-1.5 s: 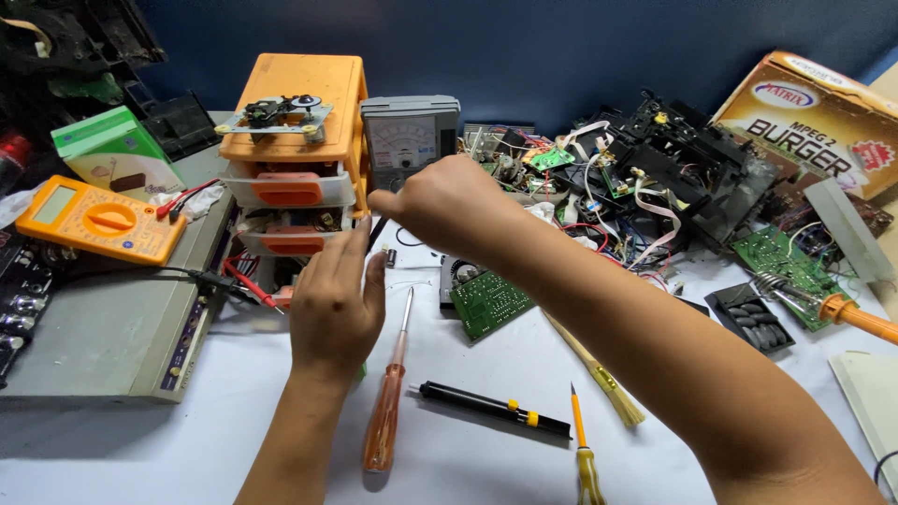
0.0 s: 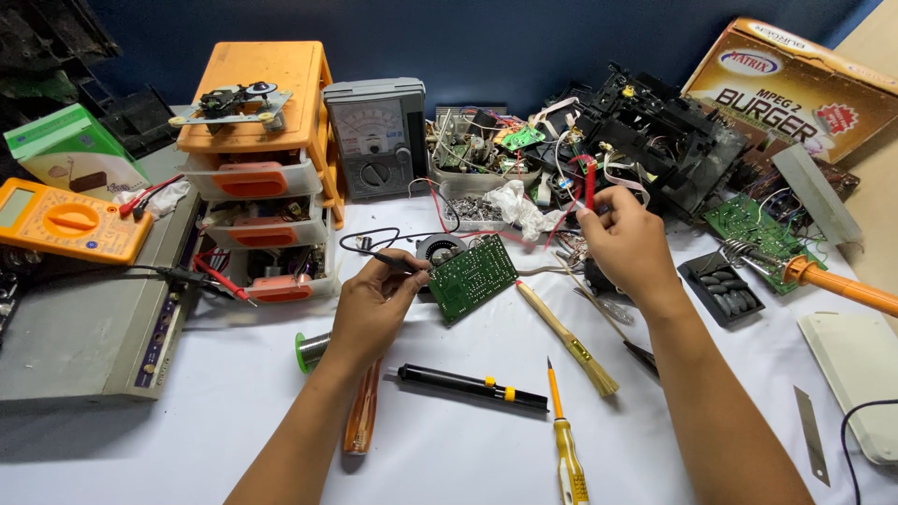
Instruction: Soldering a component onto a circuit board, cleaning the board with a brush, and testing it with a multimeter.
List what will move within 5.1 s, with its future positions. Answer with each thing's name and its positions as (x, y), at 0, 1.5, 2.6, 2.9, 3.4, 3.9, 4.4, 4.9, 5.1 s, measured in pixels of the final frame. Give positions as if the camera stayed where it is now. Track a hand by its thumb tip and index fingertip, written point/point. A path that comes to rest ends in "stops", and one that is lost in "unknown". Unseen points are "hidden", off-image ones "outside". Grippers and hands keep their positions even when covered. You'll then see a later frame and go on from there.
black multimeter probe: (394, 262) (391, 263) (388, 262) (377, 258) (366, 254) (370, 255) (390, 264) stops
red multimeter probe: (589, 187) (556, 249) (622, 234) (543, 300) (566, 300) (607, 301) (591, 245) (565, 260) (564, 262)
wooden-handled paintbrush: (568, 339) (568, 339) (568, 339) (549, 359) (540, 373) (533, 383) stops
left hand: (424, 276)/(419, 268) (419, 266)/(414, 264) (420, 266)/(412, 263) (410, 262)/(400, 261) (400, 258)/(391, 254) (405, 261)/(396, 257) (419, 268)/(412, 264) stops
right hand: (585, 215)/(592, 210) (534, 253)/(542, 246) (594, 246)/(591, 243) (532, 321)/(544, 315) (541, 331)/(530, 315) (581, 324)/(560, 319) (566, 235)/(566, 232) (546, 256)/(538, 248) (547, 258)/(537, 253)

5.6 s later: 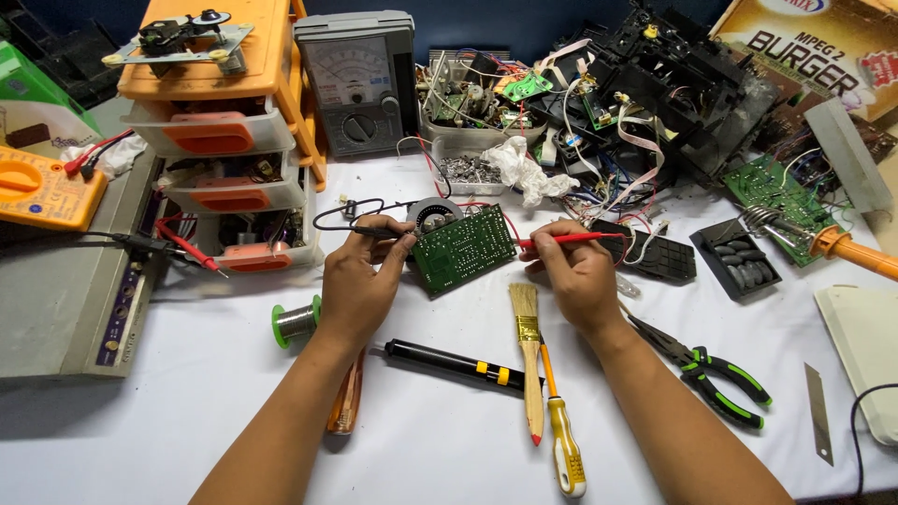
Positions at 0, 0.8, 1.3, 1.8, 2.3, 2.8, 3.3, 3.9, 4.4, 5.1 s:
right hand: (542, 239)/(532, 240) (538, 239)/(531, 245) (532, 241)/(526, 243) (523, 246)/(517, 245) (536, 230)/(528, 229) (536, 233)/(530, 232) (537, 235)/(532, 233) (534, 237)/(528, 238) (539, 235)/(534, 235) (539, 230)/(532, 228)

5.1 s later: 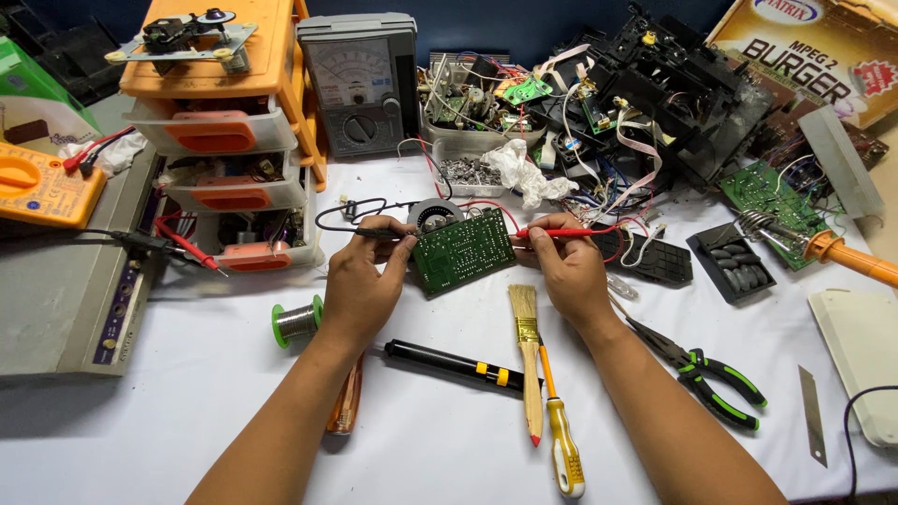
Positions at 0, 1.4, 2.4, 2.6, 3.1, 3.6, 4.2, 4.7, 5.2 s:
red multimeter probe: (560, 233) (552, 235) (548, 236) (548, 235) (544, 240) stops
right hand: (538, 231)/(531, 229) (530, 230)/(524, 231) (523, 231)/(518, 233) (524, 231)/(521, 231) (522, 236)/(516, 234) stops

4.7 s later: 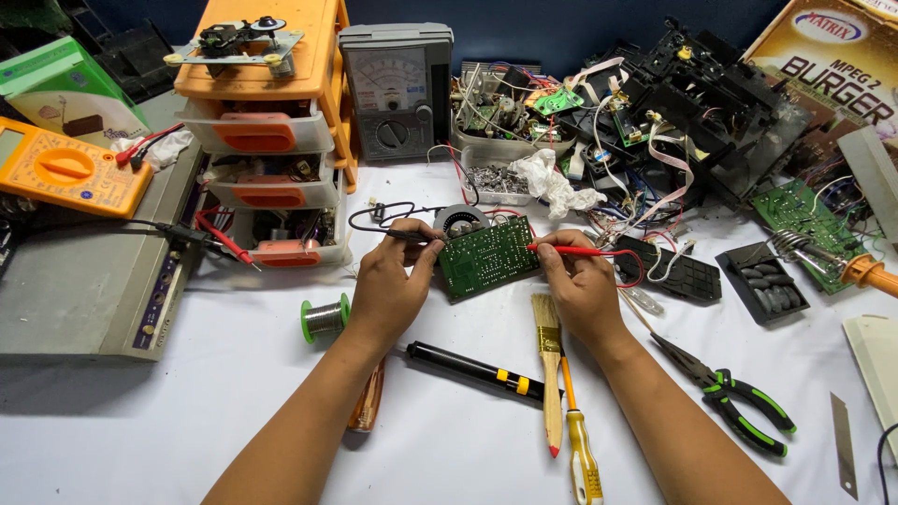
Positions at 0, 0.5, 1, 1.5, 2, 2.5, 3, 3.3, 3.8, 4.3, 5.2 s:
right hand: (546, 246)/(542, 244) (545, 247)/(541, 245) (544, 248)/(540, 243) (545, 246)/(541, 244) (534, 253)/(528, 252) (533, 252)/(527, 250) (534, 253)/(529, 253) (534, 254)/(528, 252) (535, 253)/(530, 251) (529, 256)/(525, 254) (533, 248)/(527, 247)

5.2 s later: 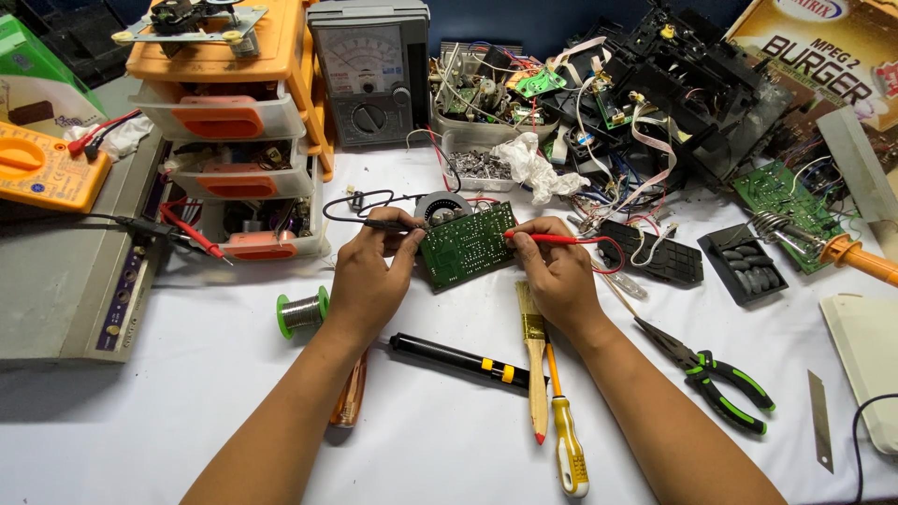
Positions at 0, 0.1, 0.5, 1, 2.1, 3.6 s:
red multimeter probe: (546, 237) (546, 237) (533, 254) (536, 246) stops

